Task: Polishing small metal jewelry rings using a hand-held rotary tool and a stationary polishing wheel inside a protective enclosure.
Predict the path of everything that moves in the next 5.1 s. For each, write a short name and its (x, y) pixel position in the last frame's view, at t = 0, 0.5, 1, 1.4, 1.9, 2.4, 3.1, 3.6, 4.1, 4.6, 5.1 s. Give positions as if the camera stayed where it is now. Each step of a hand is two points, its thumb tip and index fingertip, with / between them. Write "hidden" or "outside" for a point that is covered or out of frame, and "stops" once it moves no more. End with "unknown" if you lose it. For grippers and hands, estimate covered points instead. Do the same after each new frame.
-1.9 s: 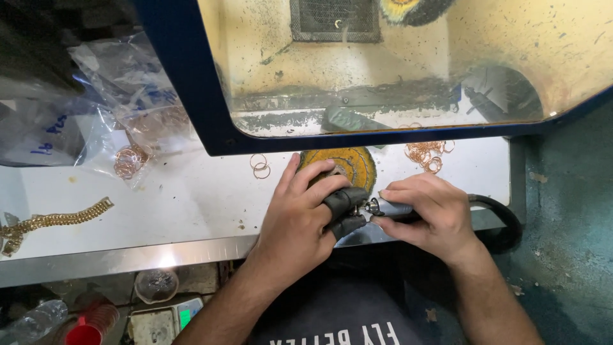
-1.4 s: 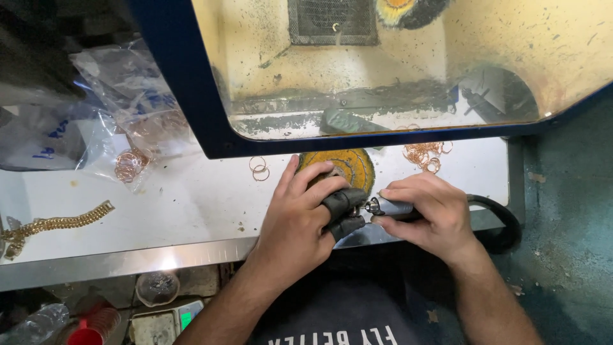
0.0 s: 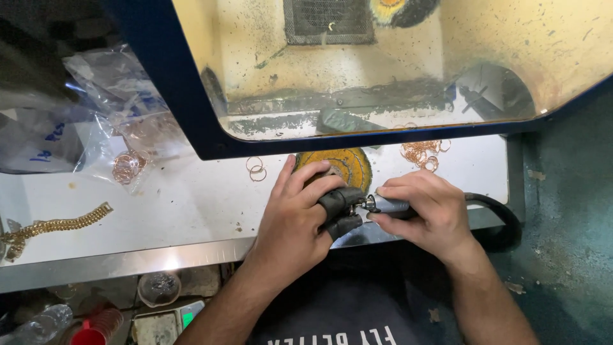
grey rotary tool handpiece: (390, 204) (390, 205) (391, 207) (390, 208) (390, 207) (446, 191) (442, 187) (440, 187) (441, 186) (440, 186) (454, 183)
thin copper-gold ring: (352, 208) (352, 208) (353, 209) (352, 209) (352, 209) hidden hidden hidden hidden (258, 179) (249, 169)
left hand: (357, 217)/(350, 198) (355, 215)/(350, 198) (356, 216)/(348, 200) (356, 217)/(348, 200) (355, 218)/(347, 200) (352, 219)/(352, 201) (337, 218)/(342, 209) (342, 217)/(346, 211) (340, 213)/(342, 218) (276, 187)/(250, 168) (265, 207)/(239, 176)
right hand: (371, 210)/(377, 190) (372, 211)/(378, 191) (371, 213)/(378, 194) (371, 212)/(377, 193) (372, 211)/(377, 192) (423, 192)/(452, 179) (421, 188)/(446, 176) (421, 188)/(446, 176) (422, 186)/(446, 176) (421, 185)/(445, 176) (433, 183)/(461, 171)

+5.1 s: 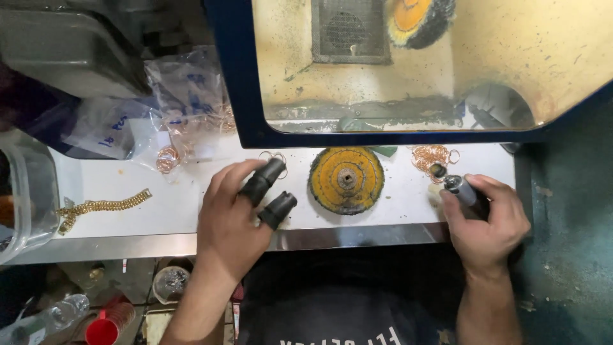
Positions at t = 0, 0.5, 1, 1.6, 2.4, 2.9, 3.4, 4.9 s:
grey rotary tool handpiece: (464, 192) (473, 181) (487, 177) (387, 178) (397, 199) (389, 200) (386, 203) (403, 186)
thin copper-gold ring: hidden (441, 176) (444, 177) hidden hidden (360, 203) (364, 202) (365, 210)
left hand: (289, 200)/(268, 170) (336, 227)/(330, 200) (337, 228)/(329, 200) (343, 218)/(345, 193) (345, 217)/(352, 194) (353, 218)/(356, 190) (360, 223)/(358, 203) (370, 215)/(363, 200)
right hand: (444, 191)/(471, 180) (444, 181)/(468, 161) (458, 176)/(474, 156) (361, 200)/(374, 158) (365, 209)/(382, 182) (372, 207)/(378, 179) (375, 204)/(377, 185) (370, 206)/(398, 166)

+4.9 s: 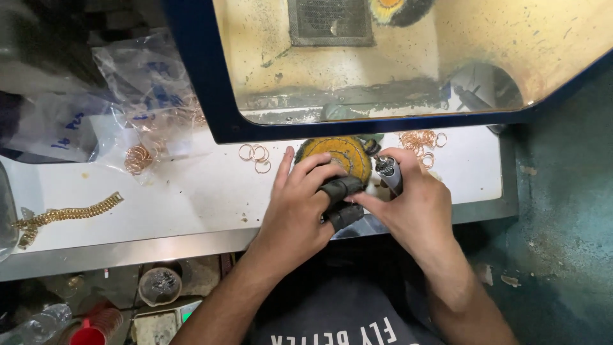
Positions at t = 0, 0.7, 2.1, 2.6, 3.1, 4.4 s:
grey rotary tool handpiece: (389, 173) (468, 169) (377, 172) (389, 167) (385, 174) (398, 189)
thin copper-gold ring: hidden (428, 162) (360, 177) (354, 171) (359, 174) (357, 193)
right hand: (356, 196)/(383, 153) (438, 168)/(461, 151) (369, 180)/(371, 153) (365, 177)/(376, 148) (367, 181)/(376, 154) (365, 191)/(377, 170)

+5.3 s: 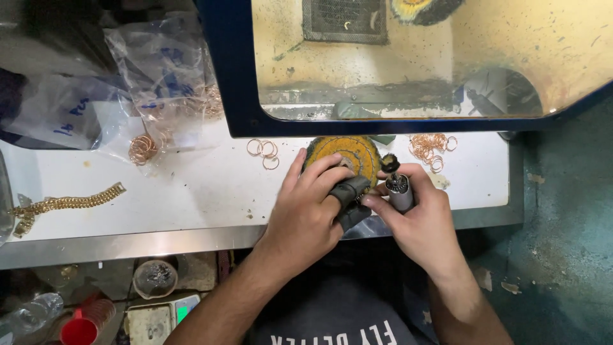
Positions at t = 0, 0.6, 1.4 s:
left hand: (355, 204)/(349, 195) (350, 203)/(348, 195) (336, 210)/(354, 185)
right hand: (368, 199)/(384, 175) (364, 193)/(372, 168) (363, 200)/(379, 168)

